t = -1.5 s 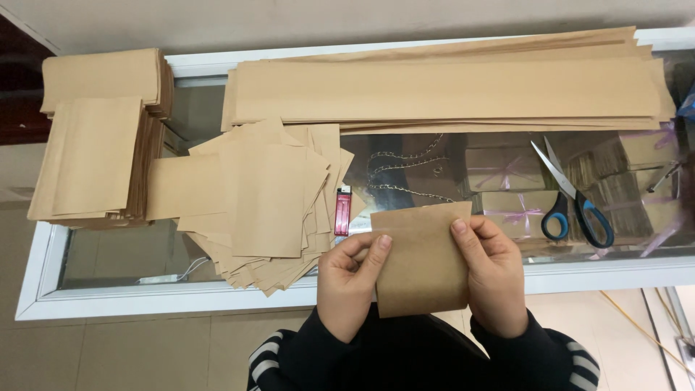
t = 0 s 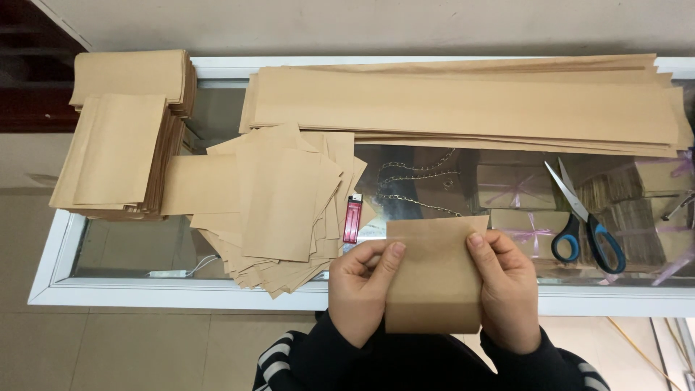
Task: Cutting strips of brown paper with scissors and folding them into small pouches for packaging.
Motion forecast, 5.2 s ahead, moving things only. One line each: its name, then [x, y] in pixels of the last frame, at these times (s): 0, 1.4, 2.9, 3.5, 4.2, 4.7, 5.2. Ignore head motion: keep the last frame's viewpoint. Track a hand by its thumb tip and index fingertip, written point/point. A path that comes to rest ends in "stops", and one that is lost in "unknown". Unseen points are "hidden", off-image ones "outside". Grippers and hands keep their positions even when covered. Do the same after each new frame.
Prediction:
short brown paper strip: [434, 275] [472, 252] [519, 233] [551, 265] [497, 223] [433, 212] [435, 219]
left hand: [400, 248]/[405, 249] [383, 232]/[382, 224] [522, 253]/[523, 261] [457, 241]/[474, 277] [432, 238]/[428, 231] [392, 220]/[400, 227] [403, 230]/[411, 232]
right hand: [478, 237]/[471, 247] [579, 225]/[566, 231] [535, 254]/[530, 253] [650, 211]/[637, 213] [614, 204]/[535, 192] [508, 223]/[509, 213] [462, 243]/[488, 211]

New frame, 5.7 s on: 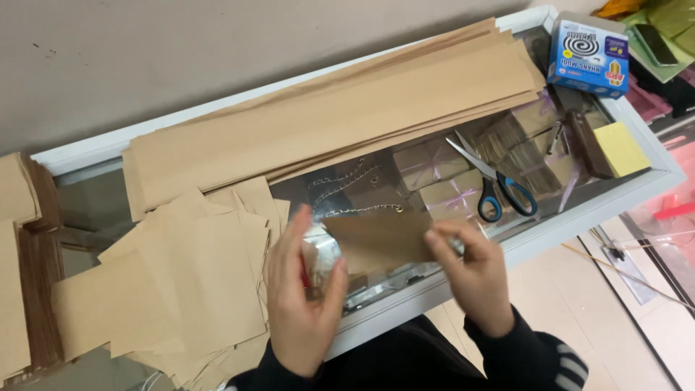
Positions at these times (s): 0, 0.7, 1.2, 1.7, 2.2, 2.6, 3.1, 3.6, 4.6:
short brown paper strip: [378, 239] [424, 267] [428, 266] [417, 214] [410, 240] [403, 227] [404, 219] [373, 200] [338, 185]
black and blue scissors: [494, 180] [494, 180] [494, 180] [494, 180] [494, 180] [494, 180] [494, 180] [489, 191] [431, 276]
left hand: [345, 263]/[312, 220] [401, 270]/[400, 266] [401, 240]/[400, 236] [365, 253]/[374, 242] [395, 245]/[391, 251] [341, 241]/[350, 229] [412, 278]/[404, 258] [367, 217]/[386, 237] [362, 195]/[363, 197]
right hand: [429, 240]/[428, 230] [437, 256]/[446, 257] [457, 253]/[459, 220] [472, 189]/[465, 199] [421, 284]/[419, 209] [455, 212]/[440, 207] [477, 190]/[450, 184] [494, 188]/[494, 178] [462, 305]/[452, 297]

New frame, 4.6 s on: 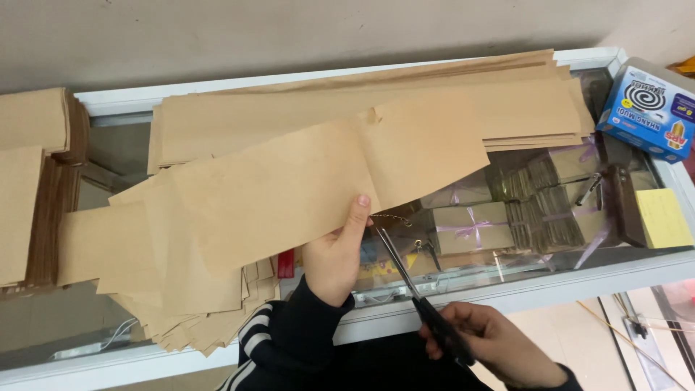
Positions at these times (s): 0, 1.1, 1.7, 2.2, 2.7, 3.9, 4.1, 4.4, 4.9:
short brown paper strip: [342, 185] [341, 197] [342, 198] [339, 199] [333, 197] [319, 193] [308, 194] [302, 195] [359, 202]
black and blue scissors: [419, 299] [413, 270] [418, 271] [415, 273] [412, 268] [411, 266] [410, 266] [403, 268] [413, 259]
left hand: [362, 199]/[365, 202] [390, 222]/[386, 205] [392, 222]/[388, 204] [391, 225]/[389, 205] [385, 220]/[380, 197] [379, 217]/[369, 192] [378, 217]/[369, 192] [357, 211]/[353, 192] [370, 219]/[377, 211]
right hand: [443, 337]/[435, 327] [447, 330]/[401, 268] [455, 334]/[405, 272] [450, 337]/[403, 274] [436, 327]/[406, 269] [424, 322]/[408, 267] [424, 320]/[407, 270] [421, 325]/[403, 275] [439, 312]/[403, 271]

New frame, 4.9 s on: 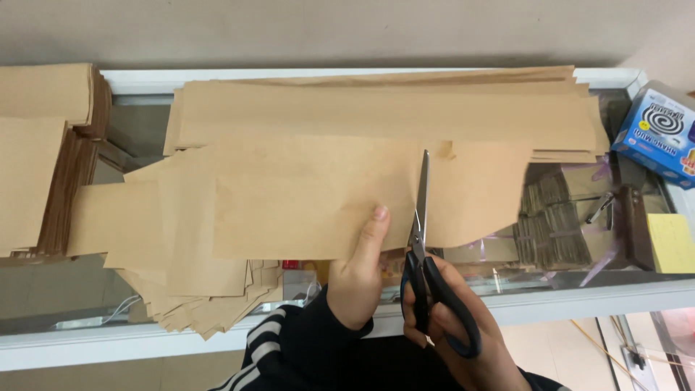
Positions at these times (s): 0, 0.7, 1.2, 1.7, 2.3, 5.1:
short brown paper strip: [369, 195] [387, 194] [387, 193] [387, 193] [381, 196] hidden
right hand: [442, 307]/[408, 267] [428, 297]/[403, 260] [426, 297]/[406, 257] [423, 297]/[405, 254] [428, 292]/[406, 261] unknown

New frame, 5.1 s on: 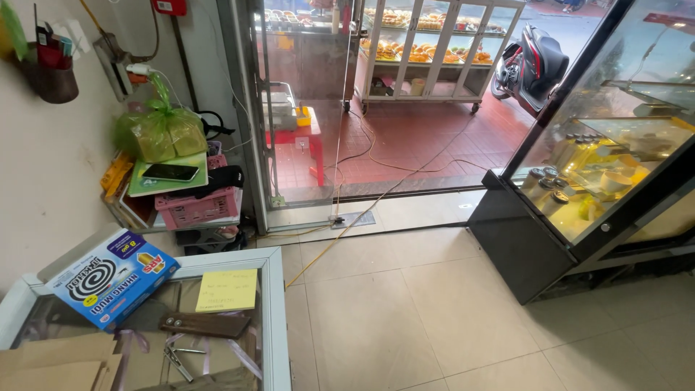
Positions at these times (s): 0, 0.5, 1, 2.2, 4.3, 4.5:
long brown paper strip: [43, 367] [43, 367] [43, 367] outside outside outside

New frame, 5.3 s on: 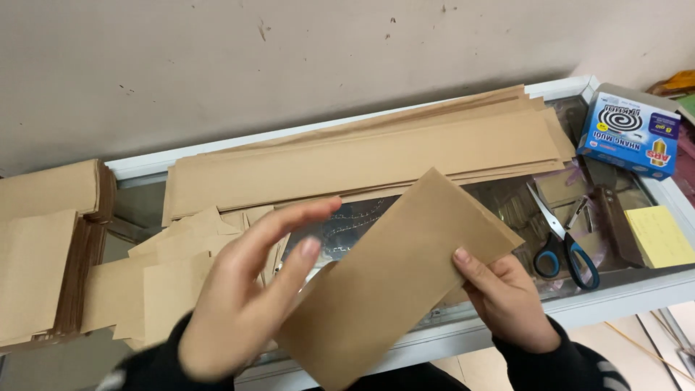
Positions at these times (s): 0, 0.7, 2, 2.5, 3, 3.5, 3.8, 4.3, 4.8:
long brown paper strip: [391, 277] [415, 266] [419, 274] [415, 275] [417, 277] [421, 281] [424, 292] [432, 258] [397, 245]
left hand: [318, 249]/[332, 214] [379, 238]/[392, 223] [385, 253]/[389, 230] [380, 253]/[385, 230] [381, 254]/[384, 231] [386, 257]/[390, 234] [404, 277]/[403, 251] [336, 270]/[330, 264] [484, 269]/[486, 241]
right hand: [460, 257]/[442, 242] [473, 218]/[460, 221] [482, 225]/[463, 220] [478, 226]/[460, 221] [478, 226]/[460, 220] [551, 214]/[546, 207] [465, 210]/[464, 208] [567, 206]/[567, 205] [500, 241]/[505, 240]

